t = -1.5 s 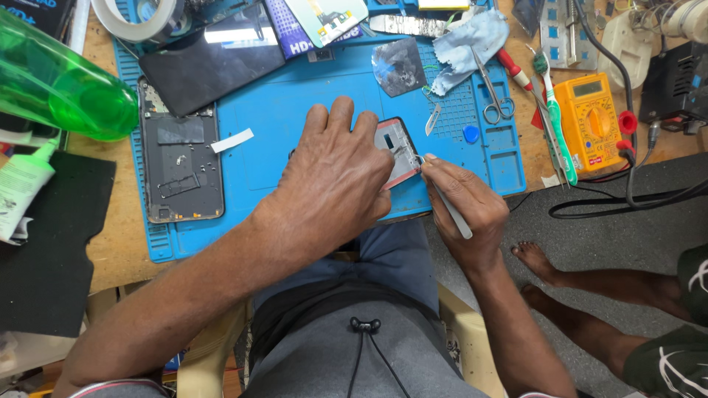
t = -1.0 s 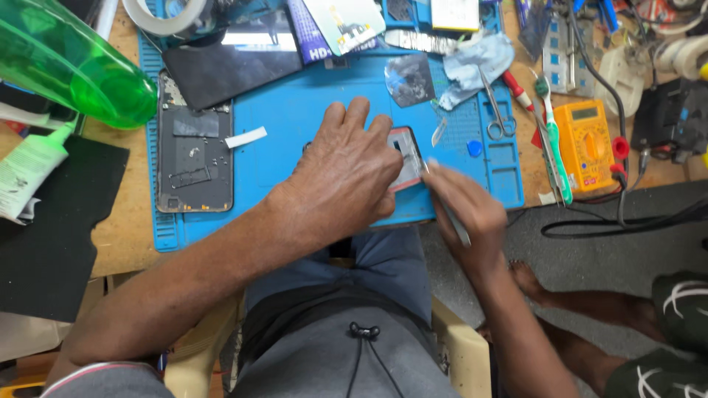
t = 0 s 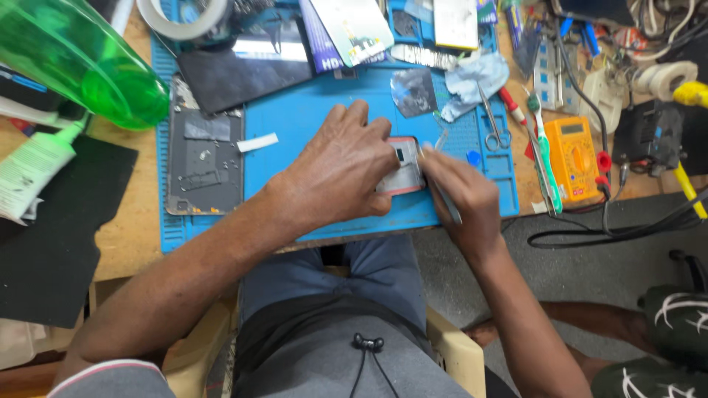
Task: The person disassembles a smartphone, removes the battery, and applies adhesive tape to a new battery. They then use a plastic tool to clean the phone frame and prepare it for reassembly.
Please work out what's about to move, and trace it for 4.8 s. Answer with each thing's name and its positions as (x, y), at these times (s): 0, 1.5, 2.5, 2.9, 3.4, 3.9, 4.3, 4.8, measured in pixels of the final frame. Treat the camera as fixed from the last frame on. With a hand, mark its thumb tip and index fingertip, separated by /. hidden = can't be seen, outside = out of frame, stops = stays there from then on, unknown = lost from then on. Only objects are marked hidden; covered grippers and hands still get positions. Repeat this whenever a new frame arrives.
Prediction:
red-edged smartphone frame: (378, 168) (390, 189) (378, 196) (379, 197) (375, 189) stops
silver metal tweezers: (441, 190) (445, 165) (434, 166) (395, 213) (394, 203) (369, 226) (364, 217) (372, 217)
left hand: (375, 198)/(379, 174) (405, 221)/(390, 181) (371, 250)/(343, 189) (372, 254)/(331, 178) (369, 255)/(311, 180) (358, 247)/(289, 177) (355, 248)/(279, 169) (357, 248)/(278, 163)
right hand: (435, 189)/(424, 162) (420, 152)/(424, 136) (401, 166)/(401, 149) (373, 175)/(369, 154) (365, 185)/(362, 169) (342, 206)/(335, 190) (331, 208)/(326, 193) (335, 211)/(328, 196)

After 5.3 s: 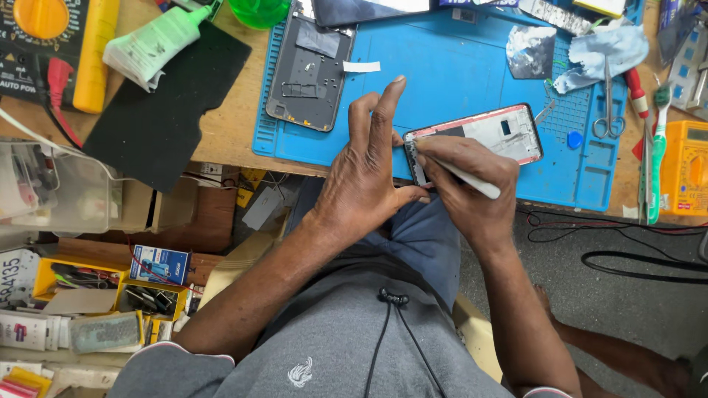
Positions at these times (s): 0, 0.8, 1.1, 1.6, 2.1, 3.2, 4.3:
red-edged smartphone frame: (472, 145) (468, 147) (466, 154) (468, 147) (470, 149) (469, 146) (463, 131)
silver metal tweezers: (459, 174) (518, 159) (565, 163) (545, 155) (545, 155) (481, 265) (527, 202)
left hand: (427, 201)/(401, 81) (430, 203)/(411, 80) (414, 201)/(418, 87) (406, 189)/(416, 87) (408, 188)/(412, 88) (457, 264)/(456, 267) (478, 180)/(466, 151)
right hand: (427, 161)/(426, 144) (475, 150)/(481, 134) (546, 161)/(535, 180) (672, 144)/(679, 131) (695, 95)/(694, 78) (473, 271)/(497, 260) (518, 190)/(551, 167)

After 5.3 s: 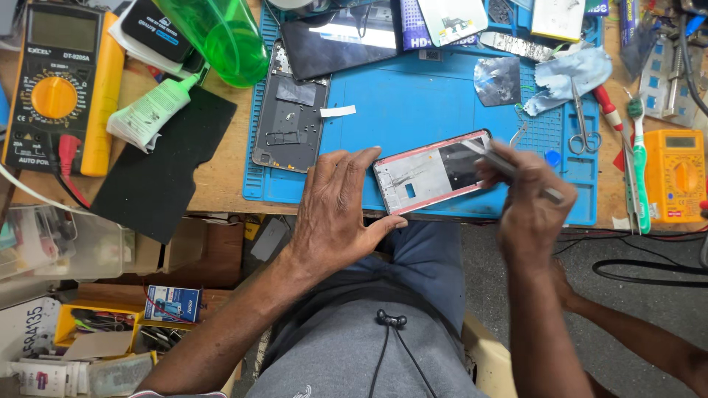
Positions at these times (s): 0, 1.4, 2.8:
silver metal tweezers: (510, 169) (417, 212) (444, 195)
right hand: (525, 161)/(498, 141) (398, 200)/(395, 186) (419, 181)/(425, 168)

